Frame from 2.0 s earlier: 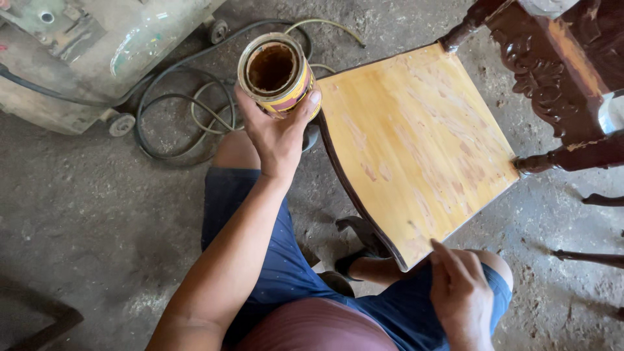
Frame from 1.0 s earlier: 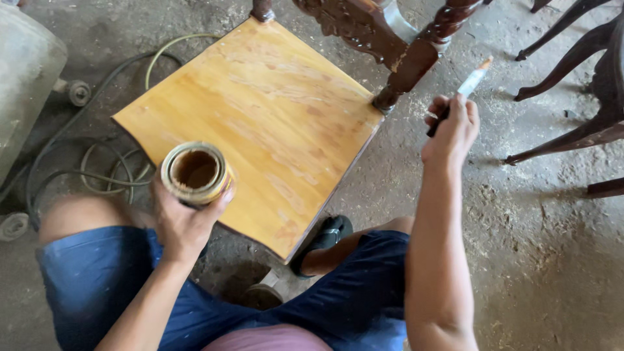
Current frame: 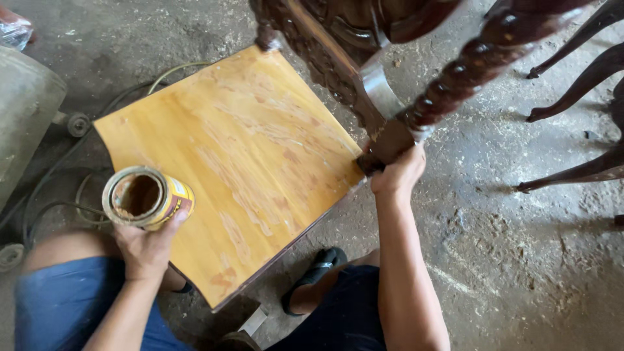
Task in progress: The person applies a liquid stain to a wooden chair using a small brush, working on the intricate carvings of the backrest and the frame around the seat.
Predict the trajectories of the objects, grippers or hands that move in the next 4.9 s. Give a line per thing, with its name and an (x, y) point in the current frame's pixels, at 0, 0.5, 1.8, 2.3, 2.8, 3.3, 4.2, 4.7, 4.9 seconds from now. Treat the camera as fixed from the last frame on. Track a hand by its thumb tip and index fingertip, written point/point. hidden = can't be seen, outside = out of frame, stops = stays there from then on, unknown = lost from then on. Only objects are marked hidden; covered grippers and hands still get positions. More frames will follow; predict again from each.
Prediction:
open yellow tin can: (148, 199) (144, 126) (169, 176) (236, 108) (244, 150) (237, 149) (223, 91) (228, 89) (228, 88)
small black-handled knife: hidden hidden (447, 85) (393, 128) (335, 174) (255, 148) (338, 165) (330, 156) (338, 153)
carved wooden chair with yellow seat: (268, 151) (258, 123) (256, 148) (274, 125) (264, 120) (260, 114) (280, 102) stops
left hand: (185, 207)/(150, 183) (174, 145)/(152, 113) (206, 185)/(127, 157) (255, 134)/(203, 88) (265, 167)/(220, 121) (258, 160)/(223, 130) (249, 123)/(187, 73) (253, 122)/(194, 69) (254, 123)/(196, 69)
right hand: (418, 134)/(399, 126) (402, 153)/(391, 147) (437, 110)/(400, 107) (442, 65)/(411, 68) (354, 198)/(350, 182) (256, 172)/(251, 161) (336, 175)/(342, 162) (324, 170)/(336, 156) (328, 167)/(340, 152)

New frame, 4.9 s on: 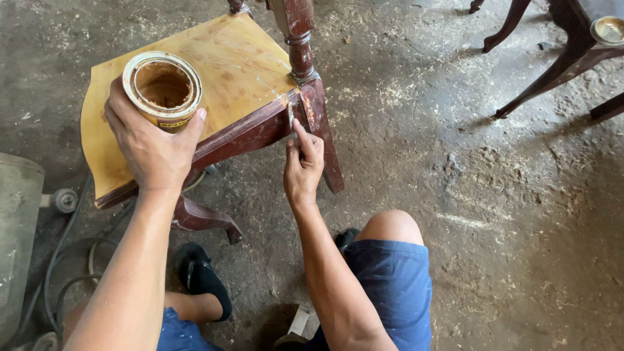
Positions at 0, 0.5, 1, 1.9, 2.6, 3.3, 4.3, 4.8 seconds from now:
open yellow tin can: (164, 93) (168, 95) (168, 96) (170, 97) (167, 93) (148, 76) (161, 85) (175, 101)
small black-handled knife: (293, 125) (297, 121) (285, 124) (311, 118) (302, 116) (305, 119) (249, 162) (202, 176)
carved wooden chair with yellow seat: (222, 93) (221, 95) (221, 94) (224, 92) (224, 90) (217, 83) (226, 91) (236, 97)
left hand: (202, 119)/(125, 82) (204, 116)/(130, 83) (204, 116)/(128, 84) (207, 118)/(132, 85) (207, 119)/(129, 82) (189, 107)/(112, 69) (186, 94)/(127, 64) (191, 96)/(153, 81)
right hand: (290, 142)/(295, 123) (296, 142)/(299, 123) (291, 140)/(292, 122) (314, 134)/(316, 117) (304, 136)/(308, 117) (306, 140)/(305, 126) (264, 170)/(258, 160) (225, 189)/(208, 174)

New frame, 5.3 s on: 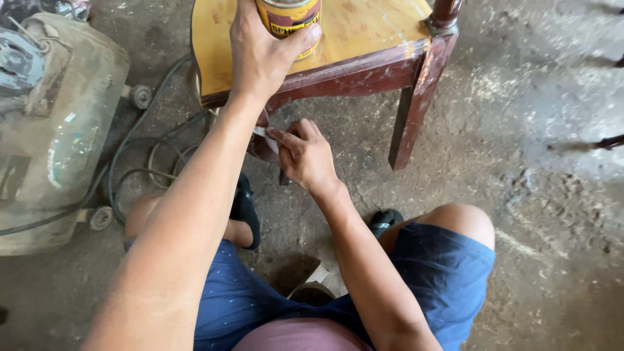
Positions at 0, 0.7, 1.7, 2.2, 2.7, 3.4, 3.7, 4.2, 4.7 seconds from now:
open yellow tin can: (291, 21) (285, 24) (317, 119) (291, 123) (301, 196) (314, 200) (319, 205) stops
small black-handled knife: (267, 134) (375, 164) (406, 120) (407, 127) (389, 134) stops
carved wooden chair with yellow seat: (336, 27) (335, 34) (340, 59) stops
left hand: (315, 29)/outside (316, 58)/(267, 7) (329, 130)/(284, 90) (309, 139)/(267, 97) (304, 211)/(278, 169) (320, 218)/(297, 174) (321, 225)/(305, 179) stops
right hand: (283, 142)/(271, 128) (387, 174)/(384, 165) (404, 129)/(405, 116) (405, 131)/(406, 121) (407, 150)/(407, 129) (391, 143)/(392, 132) stops

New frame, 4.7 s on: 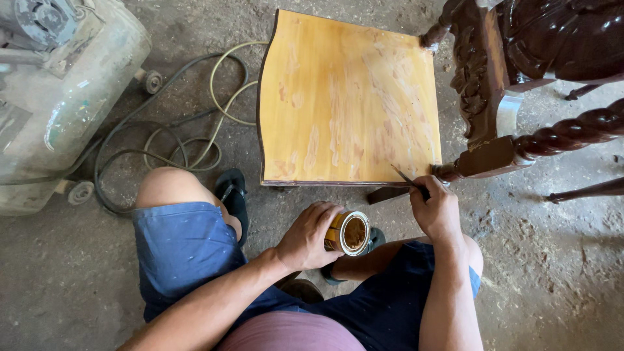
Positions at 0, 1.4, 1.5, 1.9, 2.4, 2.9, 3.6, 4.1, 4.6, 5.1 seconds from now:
open yellow tin can: (346, 233) (350, 237) (349, 239) (350, 240) (343, 220) (353, 215) (369, 221) (369, 220) (368, 219) (352, 199)
small black-handled knife: (410, 182) (358, 242) (358, 243) (361, 242) (401, 223) (450, 194) (421, 192) (419, 194) (422, 194) (418, 203)
left hand: (342, 253)/(341, 206) (341, 256)/(345, 210) (341, 257)/(345, 209) (347, 261)/(348, 212) (339, 240)/(334, 197) (354, 233)/(343, 190) (367, 238)/(360, 192) (365, 237)/(361, 192) (366, 236)/(359, 192) (356, 217)/(344, 176)
right hand: (413, 188)/(417, 181) (361, 251)/(358, 241) (362, 251)/(359, 242) (366, 245)/(365, 239) (417, 234)/(415, 228) (437, 214)/(446, 201) (420, 212)/(427, 195) (416, 215)/(418, 199) (423, 216)/(427, 200) (419, 222)/(421, 204)

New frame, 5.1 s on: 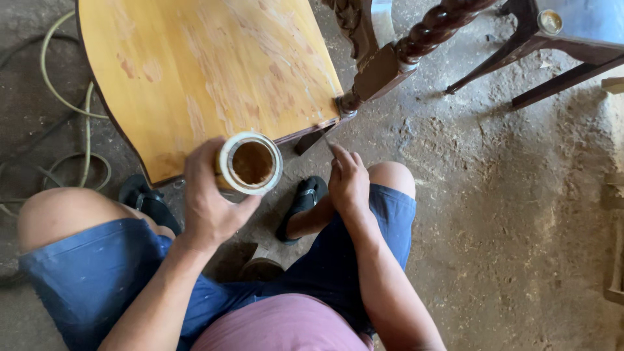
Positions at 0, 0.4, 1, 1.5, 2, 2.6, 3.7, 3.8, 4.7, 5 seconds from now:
open yellow tin can: (248, 166) (199, 145) (207, 144) (211, 149) (213, 146) (213, 144) (223, 150) (235, 160) (240, 155) (187, 134)
small black-handled knife: (330, 144) (292, 149) (279, 153) (287, 147) (280, 147) (275, 74) (283, 125) (280, 150) (278, 160) (295, 83)
left hand: (262, 183)/(226, 145) (228, 163)/(170, 122) (233, 164)/(179, 122) (235, 168)/(185, 127) (235, 166)/(183, 125) (235, 165)/(182, 123) (232, 164)/(185, 125) (246, 176)/(204, 131) (256, 177)/(220, 134) (217, 151)/(152, 119)
right hand: (336, 162)/(333, 144) (305, 166)/(298, 149) (296, 167)/(285, 152) (298, 160)/(295, 144) (294, 159)/(289, 146) (294, 87)/(281, 77) (315, 132)/(303, 121) (310, 153)/(297, 144) (308, 160)/(296, 154) (318, 92)/(312, 84)

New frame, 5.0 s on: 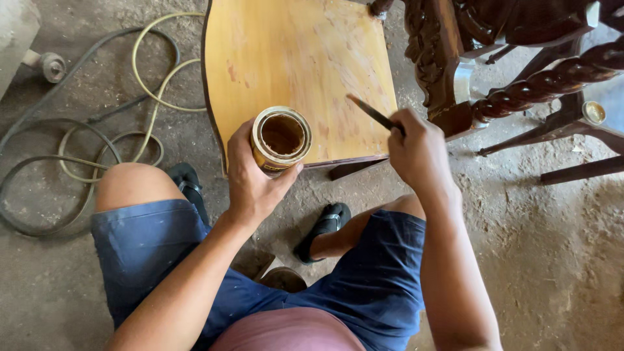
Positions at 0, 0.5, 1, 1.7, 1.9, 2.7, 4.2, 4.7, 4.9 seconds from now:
open yellow tin can: (280, 140) (288, 146) (289, 148) (290, 148) (290, 148) (289, 149) (312, 159) (298, 28) (300, 30)
small black-handled knife: (376, 115) (341, 99) (345, 96) (329, 109) (342, 97) (334, 107) (359, 168) (380, 103) (382, 105)
left hand: (298, 161)/(258, 123) (299, 166)/(265, 125) (297, 169)/(268, 125) (299, 169)/(266, 125) (298, 169)/(265, 126) (298, 169)/(266, 127) (300, 176)/(298, 123) (308, 58)/outside (308, 57)/outside
right hand: (395, 127)/(392, 119) (360, 113)/(351, 102) (361, 110)/(351, 98) (350, 115)/(340, 106) (356, 111)/(347, 100) (352, 113)/(346, 105) (381, 197)/(358, 166) (395, 122)/(391, 108) (393, 121)/(386, 108)

